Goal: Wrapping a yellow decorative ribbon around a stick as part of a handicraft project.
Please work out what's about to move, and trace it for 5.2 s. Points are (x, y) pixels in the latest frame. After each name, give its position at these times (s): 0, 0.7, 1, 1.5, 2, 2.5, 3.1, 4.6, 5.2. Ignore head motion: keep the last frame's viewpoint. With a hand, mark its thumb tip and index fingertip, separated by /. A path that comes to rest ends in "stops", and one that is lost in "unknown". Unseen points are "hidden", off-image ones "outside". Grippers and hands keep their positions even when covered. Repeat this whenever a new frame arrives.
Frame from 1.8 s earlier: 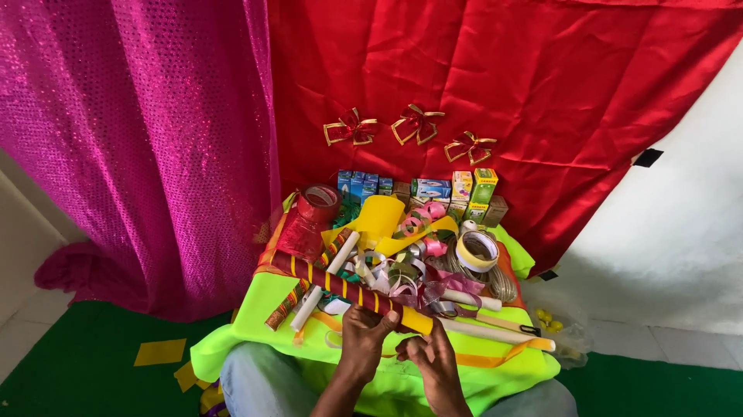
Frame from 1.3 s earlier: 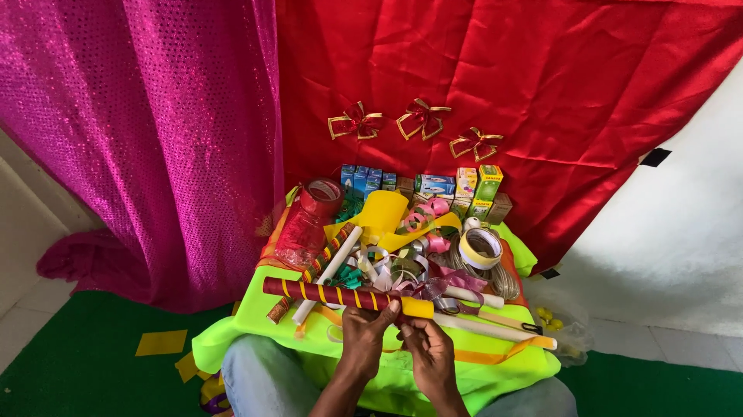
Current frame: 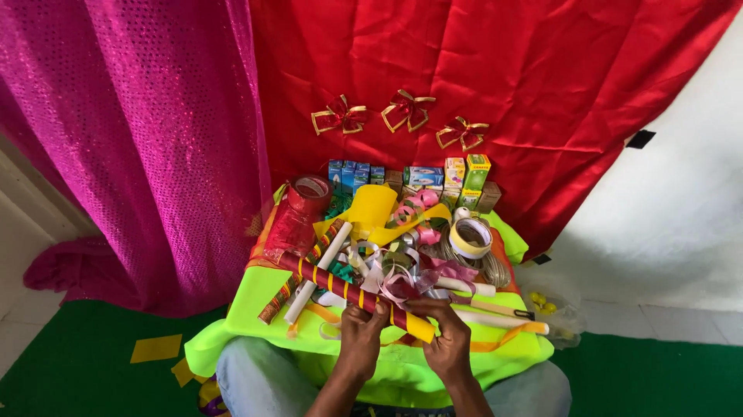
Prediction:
yellow stick with maroon spiral wrapping: (358, 297) (350, 279) (346, 288) (345, 296) (347, 299) (337, 297) (349, 295) (325, 281) (330, 282)
maroon satin ribbon: (416, 297) (428, 276) (401, 292) (410, 322) (410, 328) (400, 318) (408, 314) (391, 296) (406, 307)
left hand: (385, 302)/(359, 329) (380, 289)/(385, 300) (361, 280)/(371, 290) (369, 293)/(362, 308) (372, 292)/(368, 306) (369, 285)/(378, 303) (387, 295)/(377, 324) (369, 266)/(386, 272) (368, 271)/(388, 279)
right hand: (416, 322)/(409, 308) (460, 289)/(459, 274) (409, 325)/(405, 318) (406, 319)/(420, 283) (406, 319)/(407, 311) (410, 328)/(408, 326) (412, 316)/(412, 309) (428, 324)/(425, 306) (413, 328)/(401, 330)

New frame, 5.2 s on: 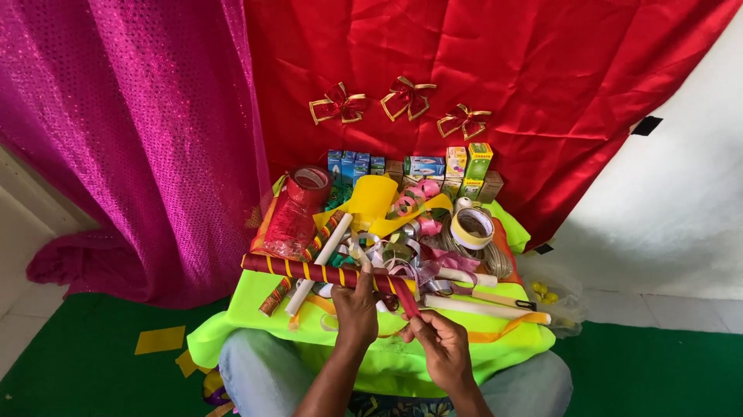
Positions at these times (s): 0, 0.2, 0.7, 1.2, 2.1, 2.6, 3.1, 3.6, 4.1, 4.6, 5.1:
yellow stick with maroon spiral wrapping: (330, 275) (335, 276) (361, 278) (367, 265) (380, 266) (370, 262) (355, 260) (352, 268) (348, 268) (350, 281) (320, 303)
maroon satin ribbon: (406, 299) (406, 299) (413, 305) (410, 312) (410, 319) (412, 321) (415, 307) (423, 304) (414, 312) (420, 309) (405, 316)
left hand: (368, 263)/(388, 271) (371, 265)/(392, 277) (388, 273)/(383, 301) (396, 271)/(389, 274) (408, 306)/(404, 269) (403, 302)/(394, 273) (397, 300)/(362, 268) (403, 303)/(373, 270) (403, 303)/(369, 282) (401, 306)/(382, 286) (392, 307)/(376, 325)
right hand: (414, 321)/(402, 322) (407, 319)/(400, 332) (421, 300)/(414, 295) (414, 316)/(410, 319) (417, 318)/(412, 301) (426, 313)/(425, 317) (437, 305)/(421, 323) (419, 309)/(423, 320) (413, 319)/(411, 317) (421, 308)/(418, 302) (412, 321)/(413, 335)

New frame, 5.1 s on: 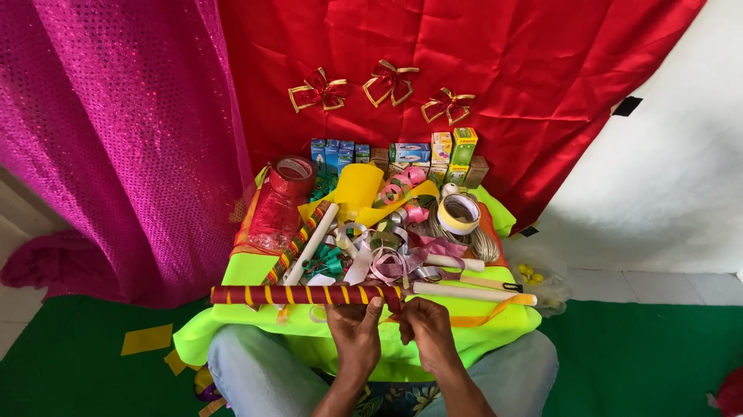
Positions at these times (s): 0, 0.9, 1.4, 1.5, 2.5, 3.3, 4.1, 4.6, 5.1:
yellow stick with maroon spiral wrapping: (308, 295) (333, 292) (328, 282) (330, 282) (318, 282) (313, 286) (310, 285) (311, 288) (330, 270)
left hand: (381, 296)/(366, 315) (390, 299)/(375, 279) (393, 296)/(368, 274) (396, 300)/(373, 278) (391, 296)/(373, 289) (390, 296)/(371, 305) (380, 287)/(366, 313) (387, 296)/(371, 325) (394, 299)/(368, 291)
right hand: (402, 308)/(403, 322) (403, 288)/(404, 292) (408, 299)/(407, 297) (408, 293)/(406, 295) (403, 319)/(400, 309) (401, 319)/(402, 316) (388, 326)/(391, 315) (386, 319)/(386, 301) (388, 319)/(390, 305)

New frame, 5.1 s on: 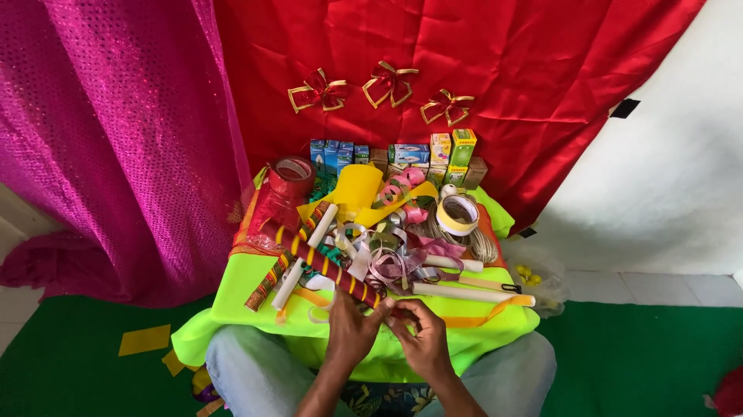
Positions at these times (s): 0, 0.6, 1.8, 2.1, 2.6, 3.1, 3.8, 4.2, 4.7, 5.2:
yellow stick with maroon spiral wrapping: (331, 270) (351, 265) (392, 298) (392, 304) (394, 302) (390, 256) (398, 272) (406, 276) (396, 280) (382, 286)
maroon satin ribbon: (387, 309) (388, 326) hidden hidden hidden hidden hidden hidden hidden hidden
pale pink ribbon: (388, 268) (388, 268) hidden hidden hidden hidden hidden hidden hidden (404, 269)
left hand: (394, 300)/(368, 292) (378, 282)/(375, 274) (389, 273)/(399, 269) (393, 276)/(397, 279) (394, 298)/(404, 297) (397, 268)/(393, 260) (421, 253)/(411, 254) (436, 249)/(430, 271) (418, 254)/(410, 280) (410, 265)/(400, 282)
right hand: (388, 320)/(390, 306) (394, 323)/(386, 308) (403, 326)/(381, 336) (398, 331)/(382, 347) (407, 325)/(380, 338) (416, 334)/(398, 338) (366, 395)/(367, 391) (374, 384)/(376, 388) (408, 331)/(408, 340) (414, 278)/(409, 277)

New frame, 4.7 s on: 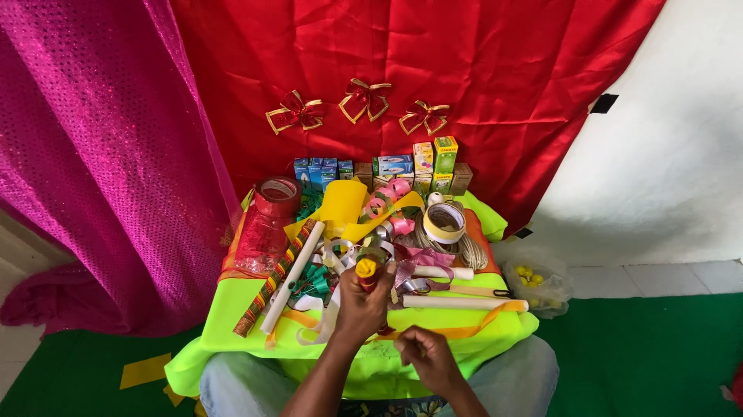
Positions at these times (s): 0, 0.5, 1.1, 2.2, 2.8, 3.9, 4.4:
yellow stick with maroon spiral wrapping: (374, 295) (359, 303) (358, 304) (359, 276) (374, 330) (372, 350) (374, 349)
pale pink ribbon: hidden (388, 282) (388, 286) (426, 271) (418, 280) (385, 301) (382, 301)
left hand: (395, 267)/(388, 295) (386, 279)/(377, 297) (383, 279)/(371, 297) (364, 275)/(359, 254) (373, 277)/(384, 273) (384, 299)/(375, 299) (381, 297)/(375, 298)
right hand: (399, 345)/(399, 353) (401, 290)/(396, 289) (390, 277)/(382, 282) (431, 278)/(431, 267) (421, 289)/(422, 271) (401, 307)/(390, 287) (385, 319)/(384, 315)

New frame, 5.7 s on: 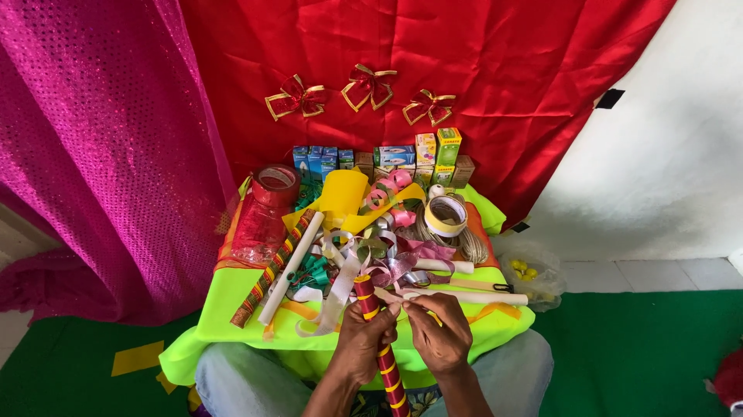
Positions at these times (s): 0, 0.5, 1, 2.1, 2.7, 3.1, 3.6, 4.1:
yellow stick with maroon spiral wrapping: (383, 351) (383, 352) (379, 347) (322, 325) (341, 342) (366, 361) stops
pale pink ribbon: (395, 298) (393, 298) (410, 295) (452, 275) (444, 278) (425, 290) (404, 309) (404, 298)
left hand: (401, 307)/(385, 321) (400, 307)/(385, 319) (362, 287)/(395, 313) (283, 286)/(309, 274) (304, 276)/(324, 275) (368, 297)/(375, 300) (388, 315)/(402, 310) (384, 310)/(402, 311)
right hand: (405, 309)/(405, 303) (406, 307)/(409, 304) (418, 307)/(414, 297) (484, 282)/(478, 282) (479, 284)/(476, 281) (459, 295)/(454, 293) (413, 315)/(412, 319) (421, 308)/(419, 309)

